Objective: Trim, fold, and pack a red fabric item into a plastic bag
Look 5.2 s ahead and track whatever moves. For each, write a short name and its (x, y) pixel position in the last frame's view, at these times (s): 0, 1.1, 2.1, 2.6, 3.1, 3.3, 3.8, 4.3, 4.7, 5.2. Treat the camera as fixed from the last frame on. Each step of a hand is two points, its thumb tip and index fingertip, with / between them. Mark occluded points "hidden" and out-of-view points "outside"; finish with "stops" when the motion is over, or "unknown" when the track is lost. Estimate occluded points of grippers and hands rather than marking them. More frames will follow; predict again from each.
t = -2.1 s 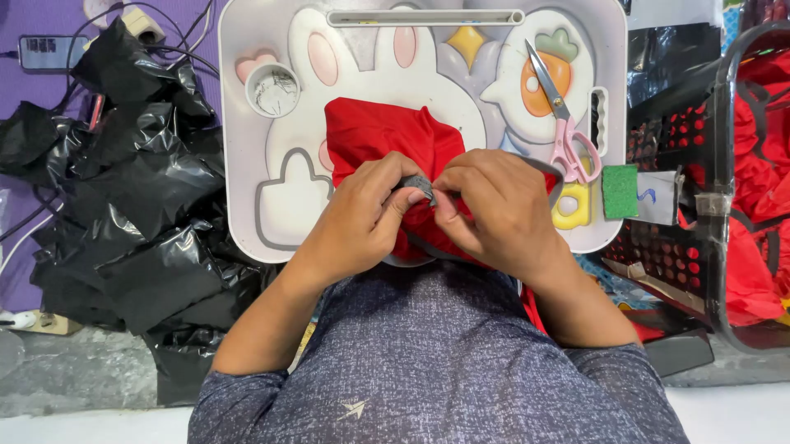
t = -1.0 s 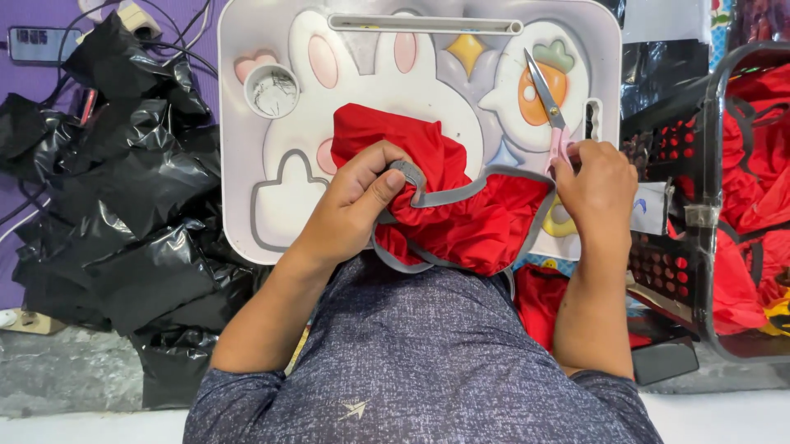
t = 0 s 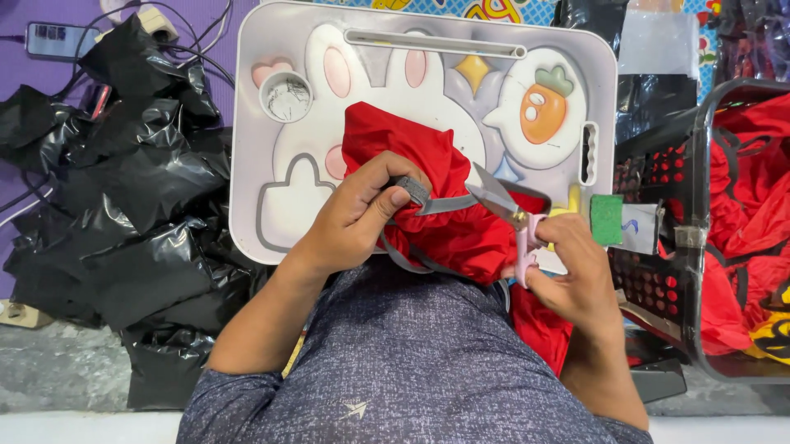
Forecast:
red fabric cover with gray trim: (438, 197) (421, 196) (419, 199) (412, 196) (412, 197) (412, 196) (411, 195) (401, 192) (397, 192) (394, 195)
pink-handled scissors: (521, 222) (515, 230) (500, 239) (483, 245) (486, 244) (490, 239) (477, 249) (478, 246) (482, 245) (489, 236)
left hand: (407, 186)/(427, 188) (401, 189)/(421, 188) (403, 195)/(411, 187) (399, 199)/(402, 187) (403, 201)/(403, 194) (401, 200)/(399, 196) (397, 195)/(392, 197) (402, 197)/(387, 205) (388, 200)/(385, 195) (376, 196)/(387, 197)
right hand: (519, 260)/(528, 236) (524, 266)/(530, 254) (495, 277)/(514, 264) (484, 286)/(494, 265) (492, 280)/(499, 265) (506, 275)/(507, 266) (469, 287)/(496, 283) (475, 279)/(500, 290) (477, 285)/(504, 271) (508, 270)/(512, 259)

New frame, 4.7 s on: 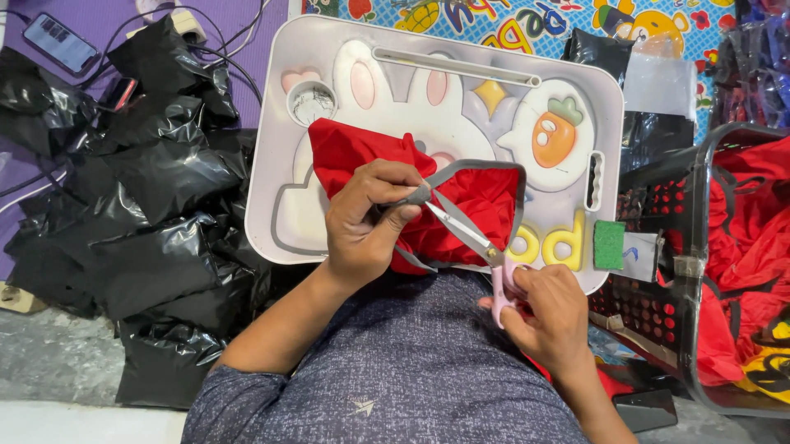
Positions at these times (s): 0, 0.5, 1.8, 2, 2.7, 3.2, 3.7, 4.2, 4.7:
red fabric cover with gray trim: (426, 197) (421, 201) (416, 205) (417, 202) (419, 207) (432, 197) (439, 195) (433, 165) (438, 165)
pink-handled scissors: (495, 257) (502, 249) (505, 247) (496, 250) (532, 222) (554, 168) (542, 170) (566, 155) (566, 155)
left hand: (417, 204)/(414, 199) (405, 200)/(414, 202) (403, 195)/(414, 202) (403, 194)/(416, 201) (419, 204)/(419, 196) (418, 177)/(427, 165) (410, 202)/(436, 163) (451, 212)/(454, 191) (454, 196)/(460, 189)
right hand: (486, 297)/(513, 284) (517, 284)/(521, 273) (509, 286)/(518, 271) (509, 285)/(514, 273) (540, 262)/(543, 248) (545, 210)/(567, 212) (536, 217)/(554, 200) (491, 209)/(492, 204) (492, 207)/(502, 210)

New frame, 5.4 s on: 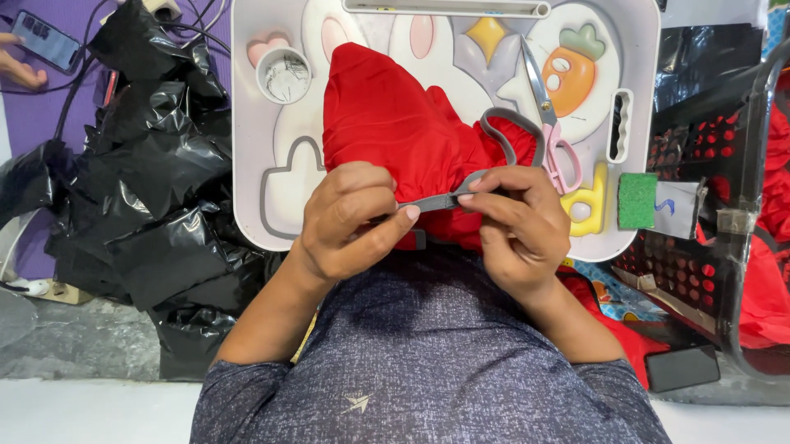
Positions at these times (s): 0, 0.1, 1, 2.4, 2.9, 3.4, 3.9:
red fabric cover with gray trim: (410, 142) (410, 142) (411, 142) (411, 147) (443, 144) (443, 159) (438, 161)
left hand: (410, 201)/(409, 219) (415, 191)/(416, 205) (433, 207)/(428, 181) (421, 190)/(427, 187) (365, 181)/(382, 150) (375, 147)/(384, 102) (436, 152)/(444, 128)
right hand: (486, 201)/(463, 199) (461, 211)/(457, 195) (438, 213)/(456, 212) (457, 193)/(452, 197) (552, 138)/(539, 150) (529, 150)/(518, 161) (471, 176)/(462, 157)

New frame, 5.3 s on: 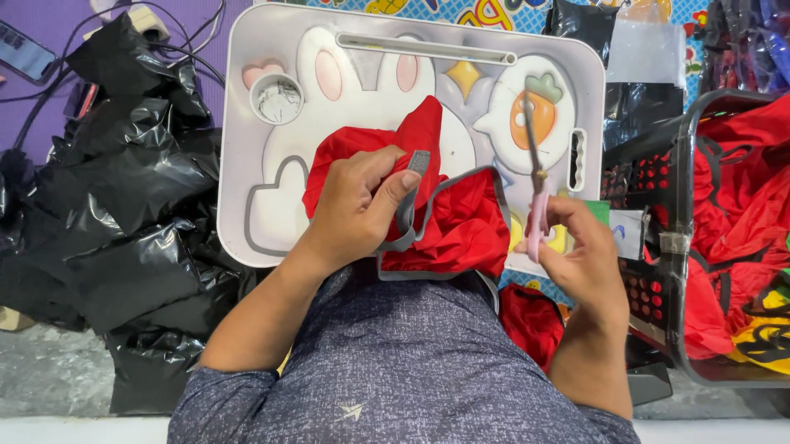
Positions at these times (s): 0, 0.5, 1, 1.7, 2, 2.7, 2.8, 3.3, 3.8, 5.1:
red fabric cover with gray trim: (420, 197) (416, 197) (417, 197) (417, 200) (417, 200) (415, 197) (416, 197) (411, 196) (407, 188) (401, 152)
pink-handled scissors: (539, 185) (508, 214) (516, 215) (512, 221) (513, 219) (517, 216) (518, 217) (565, 160) (541, 166) (531, 133)
left hand: (415, 172)/(404, 194) (418, 182)/(405, 186) (419, 185)/(394, 196) (419, 190)/(407, 191) (416, 188)/(397, 197) (412, 186)/(396, 190) (413, 186)/(399, 188) (416, 191)/(408, 163) (394, 182)/(414, 171) (270, 163)/(268, 179)
right hand: (520, 243)/(538, 207) (518, 265)/(531, 233) (538, 253)/(549, 242) (531, 261)/(540, 245) (535, 253)/(543, 249) (540, 248)/(551, 241) (543, 251)/(551, 243) (568, 218)/(583, 196) (548, 212)/(564, 217) (550, 199)/(548, 211)

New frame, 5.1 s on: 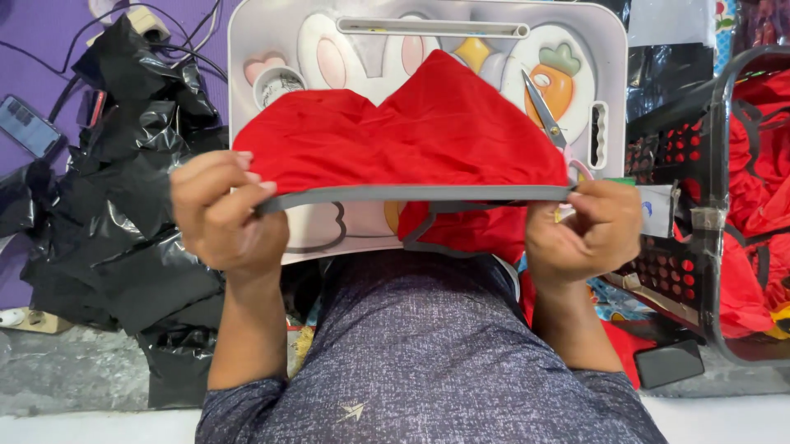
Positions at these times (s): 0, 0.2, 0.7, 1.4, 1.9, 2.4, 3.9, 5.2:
red fabric cover with gray trim: (407, 146) (406, 147) (426, 152) (361, 158) (347, 156) (360, 143) (394, 146) (380, 69)
left hand: (273, 168)/(272, 183) (193, 163)/(182, 196) (291, 166)/(263, 160) (174, 154)/(162, 137) (145, 159)/(150, 144) (95, 155)/(100, 122) (158, 182)/(145, 152) (136, 123)/(126, 158)
right hand: (568, 183)/(567, 196) (608, 188)/(615, 198) (591, 156)/(603, 144) (529, 159)/(546, 137) (525, 195)/(551, 180) (572, 223)/(577, 191) (631, 158)/(650, 149) unknown

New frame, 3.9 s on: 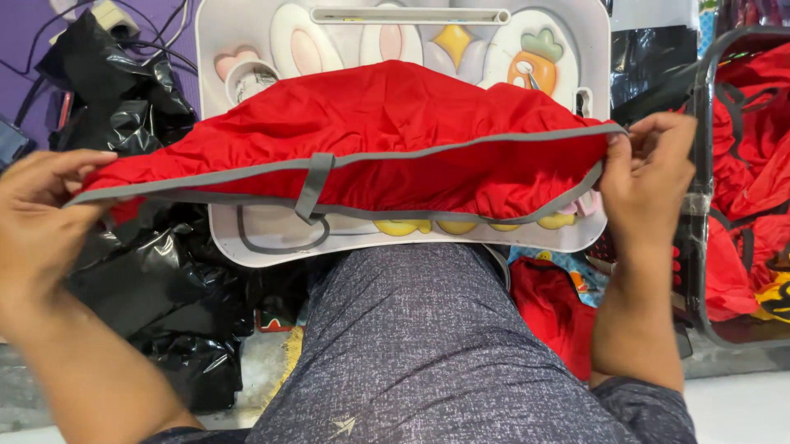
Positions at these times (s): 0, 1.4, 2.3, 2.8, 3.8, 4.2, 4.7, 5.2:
red fabric cover with gray trim: (370, 138) (360, 59) (374, 189) (376, 104) (398, 96) (392, 96) (379, 93) (368, 92)
left hand: (124, 184)/(108, 153) (106, 122)/(97, 160) (37, 196)/(76, 120) unknown

